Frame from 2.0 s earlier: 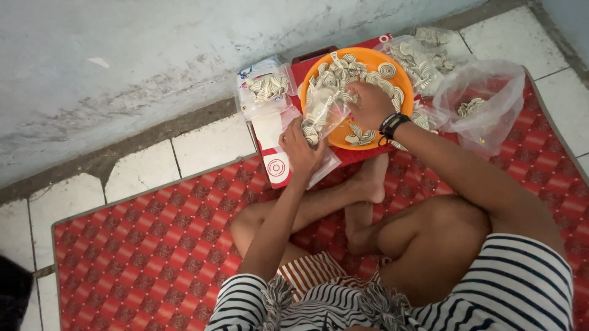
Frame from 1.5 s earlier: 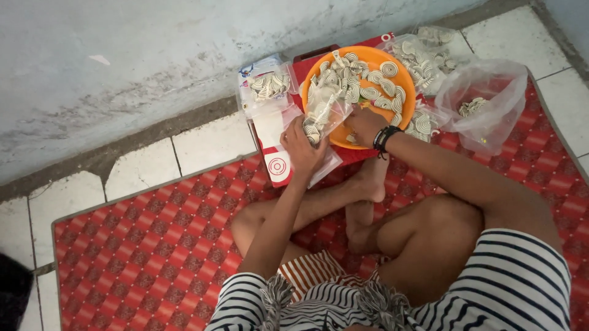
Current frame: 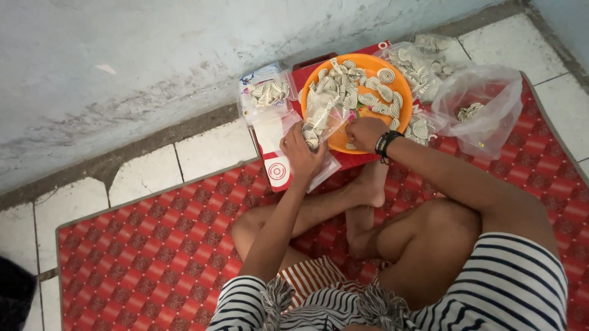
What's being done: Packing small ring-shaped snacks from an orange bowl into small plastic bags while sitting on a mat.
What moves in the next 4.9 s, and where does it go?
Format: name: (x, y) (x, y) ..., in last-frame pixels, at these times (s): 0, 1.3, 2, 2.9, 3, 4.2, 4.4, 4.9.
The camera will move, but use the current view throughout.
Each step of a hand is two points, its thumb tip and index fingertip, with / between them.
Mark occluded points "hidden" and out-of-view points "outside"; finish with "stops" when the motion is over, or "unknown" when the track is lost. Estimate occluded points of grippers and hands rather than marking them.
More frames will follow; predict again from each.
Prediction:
right hand: (354, 140)/(355, 137) (339, 92)/(338, 85) (334, 111)/(330, 106) (363, 134)/(364, 125) (365, 141)/(362, 129) (331, 140)/(338, 141) (328, 140)/(329, 135) (330, 142)/(329, 137)

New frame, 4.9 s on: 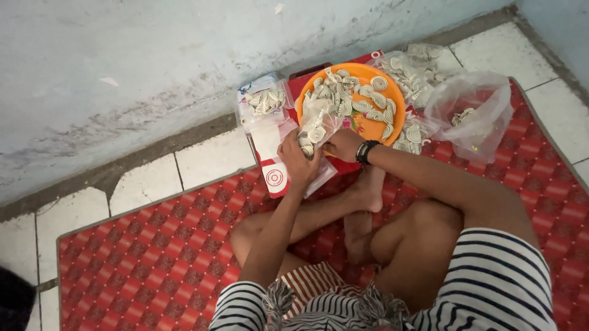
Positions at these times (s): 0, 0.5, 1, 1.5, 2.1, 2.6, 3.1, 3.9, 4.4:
small clear plastic bag of snacks: (318, 128) (318, 127) (319, 128) (319, 128) (318, 128) (318, 128) (317, 128) (318, 128) (295, 127)
curved striped snack piece: hidden hidden hidden hidden (339, 143) (340, 143) (348, 123) hidden hidden
left hand: (323, 146)/(299, 128) (324, 146)/(300, 128) (324, 147)/(301, 128) (324, 146)/(301, 128) (324, 145)/(301, 128) (325, 145)/(301, 128) (324, 146)/(299, 128) (324, 146)/(299, 128) (311, 143)/(284, 127)
right hand: (326, 149)/(325, 145) (333, 148)/(334, 148) (335, 150)/(335, 150) (338, 150)/(336, 151) (333, 152)/(330, 149) (337, 150)/(333, 145) (347, 122)/(346, 126) (335, 99)/(332, 93) (355, 140)/(358, 135)

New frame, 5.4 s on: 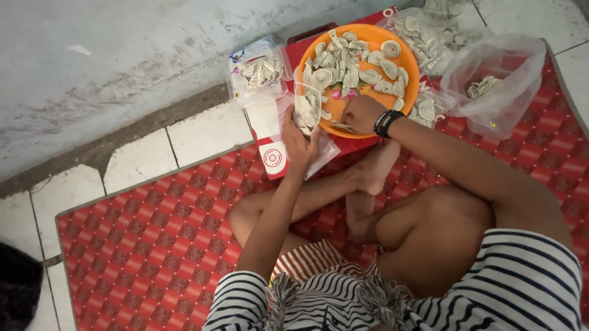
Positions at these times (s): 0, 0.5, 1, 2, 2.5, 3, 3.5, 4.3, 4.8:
small clear plastic bag of snacks: (307, 109) (309, 110) (311, 107) (310, 107) (312, 108) (320, 109) stops
curved striped snack piece: (326, 115) (326, 115) (326, 115) (327, 123) (338, 122) (352, 74) (338, 70) hidden hidden
right hand: (347, 119)/(348, 123) (345, 119)/(349, 120) (346, 108)/(354, 113) (327, 129)/(328, 126) (336, 127)/(333, 122) (351, 81)/(348, 68) (339, 75)/(337, 61) (338, 78)/(333, 66) (333, 89)/(334, 94)

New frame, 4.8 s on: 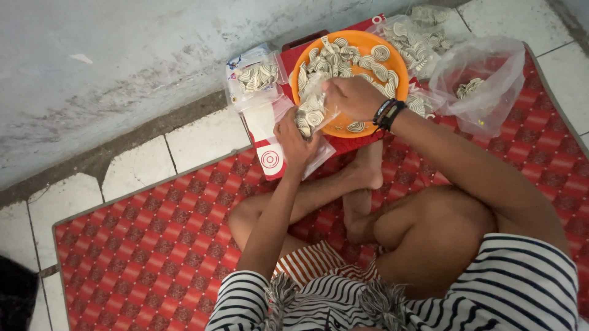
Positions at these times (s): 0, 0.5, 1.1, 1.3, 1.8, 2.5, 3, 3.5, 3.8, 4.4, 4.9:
right hand: (329, 87)/(330, 93) (325, 91)/(349, 120) (323, 94)/(342, 120) (321, 106)/(348, 124) (319, 117)/(327, 119) (337, 80)/(332, 93) (351, 124)/(347, 115) (329, 126)/(331, 114) (330, 126)/(331, 108) (332, 127)/(334, 114) (346, 66)/(346, 65)

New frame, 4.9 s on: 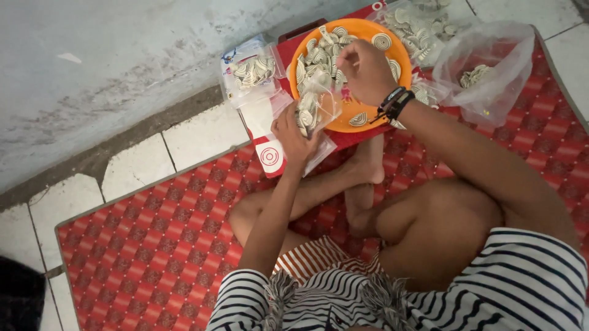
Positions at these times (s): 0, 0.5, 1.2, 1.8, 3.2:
half-round spiral snack piece: (359, 119) (359, 119) (358, 126) (354, 75) (347, 84)
right hand: (343, 63)/(344, 62) (333, 72)/(343, 74) (359, 121)/(360, 122) (344, 76)/(345, 77) (349, 87)/(347, 80)

